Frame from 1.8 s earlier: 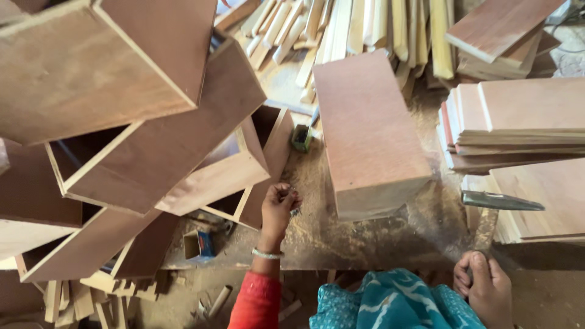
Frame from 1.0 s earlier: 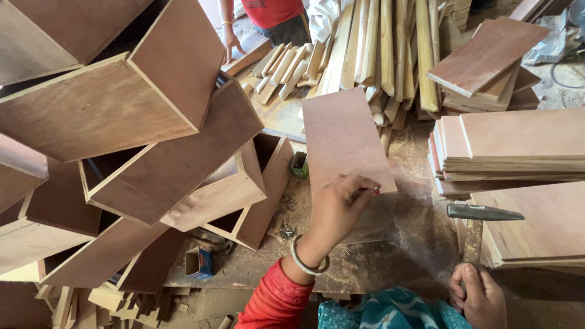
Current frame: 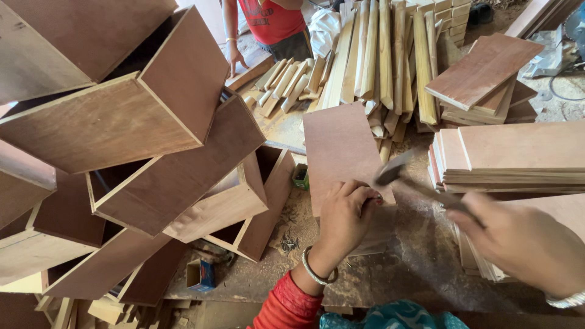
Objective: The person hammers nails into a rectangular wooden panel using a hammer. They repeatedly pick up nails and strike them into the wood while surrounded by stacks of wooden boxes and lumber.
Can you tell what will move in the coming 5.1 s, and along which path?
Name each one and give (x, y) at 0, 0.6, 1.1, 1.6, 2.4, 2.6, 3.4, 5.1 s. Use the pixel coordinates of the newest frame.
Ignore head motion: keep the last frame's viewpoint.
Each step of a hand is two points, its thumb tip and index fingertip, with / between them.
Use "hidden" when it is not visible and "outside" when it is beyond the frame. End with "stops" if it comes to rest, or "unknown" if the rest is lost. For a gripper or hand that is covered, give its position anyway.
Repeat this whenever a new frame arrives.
hammer with wooden handle: (443, 200) (456, 239) (449, 232) (456, 207) (534, 170) (454, 209) (451, 216) outside
open plywood box frame: (347, 169) (347, 169) (347, 169) (347, 169) (347, 169) (347, 169) (347, 169) (385, 186)
left hand: (374, 204)/(375, 197) (372, 206)/(368, 178) (372, 204)/(367, 179) (372, 204)/(369, 179) (372, 205)/(371, 181) (370, 207)/(372, 182) (369, 205)/(358, 175) (379, 253)/(360, 235)
right hand: (459, 219)/(472, 215) (468, 252)/(468, 226) (461, 242)/(463, 220) (460, 224)/(472, 206) (523, 186)/(517, 185) (485, 235)/(462, 215) (465, 236)/(488, 228) outside

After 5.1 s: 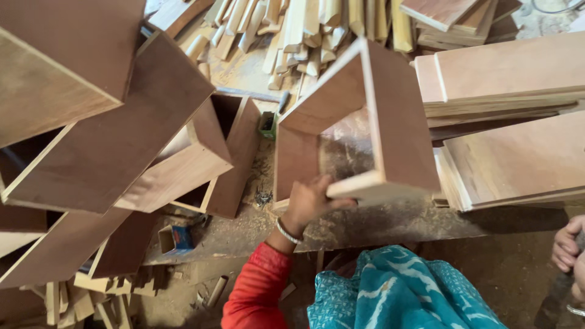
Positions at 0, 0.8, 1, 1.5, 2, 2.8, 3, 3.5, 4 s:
hammer with wooden handle: (574, 251) (580, 191) (542, 166) hidden hidden hidden hidden hidden hidden
open plywood box frame: (352, 133) (344, 147) (335, 145) (246, 237) stops
wide rectangular plywood panel: hidden hidden hidden hidden outside outside outside outside (274, 195)
left hand: (352, 203)/(331, 186) (380, 201)/(370, 190) (378, 198)/(367, 187) (303, 228)/(283, 221) (290, 292)/(287, 287) outside outside outside (197, 271)/(203, 244)
right hand: (576, 209)/(550, 217) (570, 193)/(558, 212) (531, 174)/(533, 189) (340, 155)/(350, 151) outside outside outside (151, 298)/(126, 319) (296, 87)/(281, 83)

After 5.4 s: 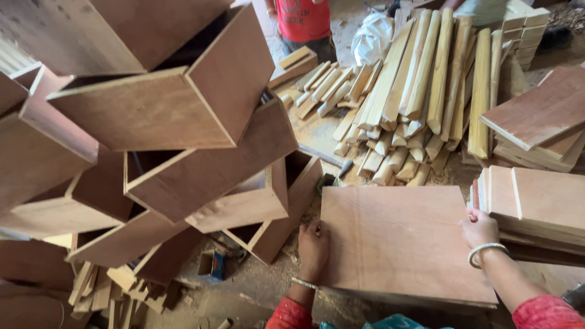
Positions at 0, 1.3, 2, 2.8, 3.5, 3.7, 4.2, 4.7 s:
wide rectangular plywood panel: (400, 241) (385, 233) (382, 238) (375, 232) (372, 231) (371, 231) (369, 229) (366, 224)
right hand: (460, 219)/(469, 207) (455, 223)/(476, 217) stops

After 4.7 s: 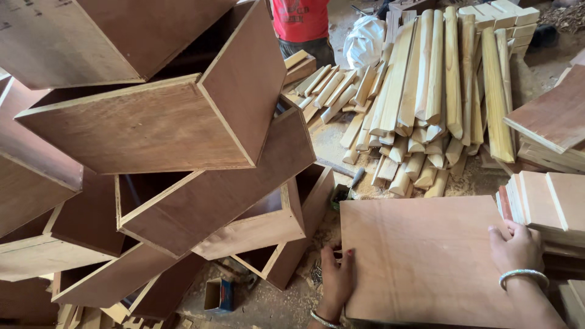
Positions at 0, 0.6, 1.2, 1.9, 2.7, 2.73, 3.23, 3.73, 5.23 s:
wide rectangular plywood panel: (425, 260) (288, 206) stops
bunch of small nails: hidden hidden hidden hidden hidden hidden (344, 184) (419, 238) hidden
left hand: (352, 251)/(342, 245) (361, 253)/(345, 233) (349, 245)/(343, 236) (359, 250)/(340, 235) (350, 243)/(335, 227) (351, 244)/(334, 229) (353, 243)/(333, 228) (359, 245)/(341, 227) (363, 242)/(344, 229)
right hand: (491, 230)/(508, 226) (393, 199)/(396, 186) (342, 201)/(346, 198) (342, 197)/(340, 195) (345, 192)/(346, 192) (346, 192)/(347, 193) (348, 183)/(347, 183) (431, 236)/(426, 228) (339, 216)/(340, 213)

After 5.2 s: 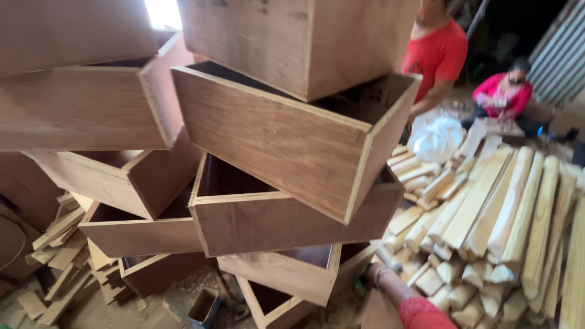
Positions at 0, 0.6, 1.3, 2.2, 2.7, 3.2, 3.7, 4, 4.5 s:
left hand: outside/(369, 313) outside/(362, 316) outside/(362, 319) outside/(368, 319) outside/(373, 319) outside outside outside outside
right hand: (363, 293)/(364, 290) (371, 289)/(373, 286) (373, 284)/(374, 281) (409, 280)/(405, 278) outside outside outside outside outside

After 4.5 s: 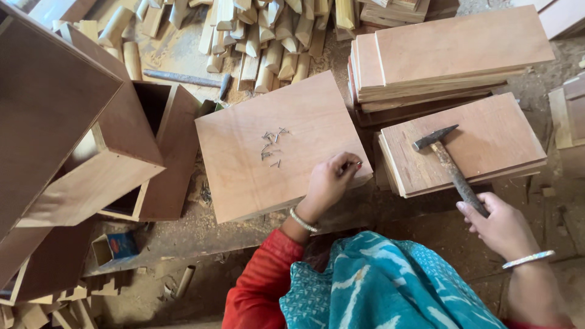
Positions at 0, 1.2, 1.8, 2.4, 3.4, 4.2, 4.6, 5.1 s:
hammer with wooden handle: (462, 186) (437, 194) (426, 189) (453, 181) (473, 183) stops
left hand: (357, 165)/(356, 162) (367, 160)/(366, 156) (366, 162)/(364, 158) (350, 167)/(346, 152) (221, 213)/(216, 206) stops
right hand: (460, 205)/(467, 205) (435, 209)/(436, 199) (426, 202)/(432, 188) (448, 193)/(446, 201) (373, 181)/(374, 162) stops

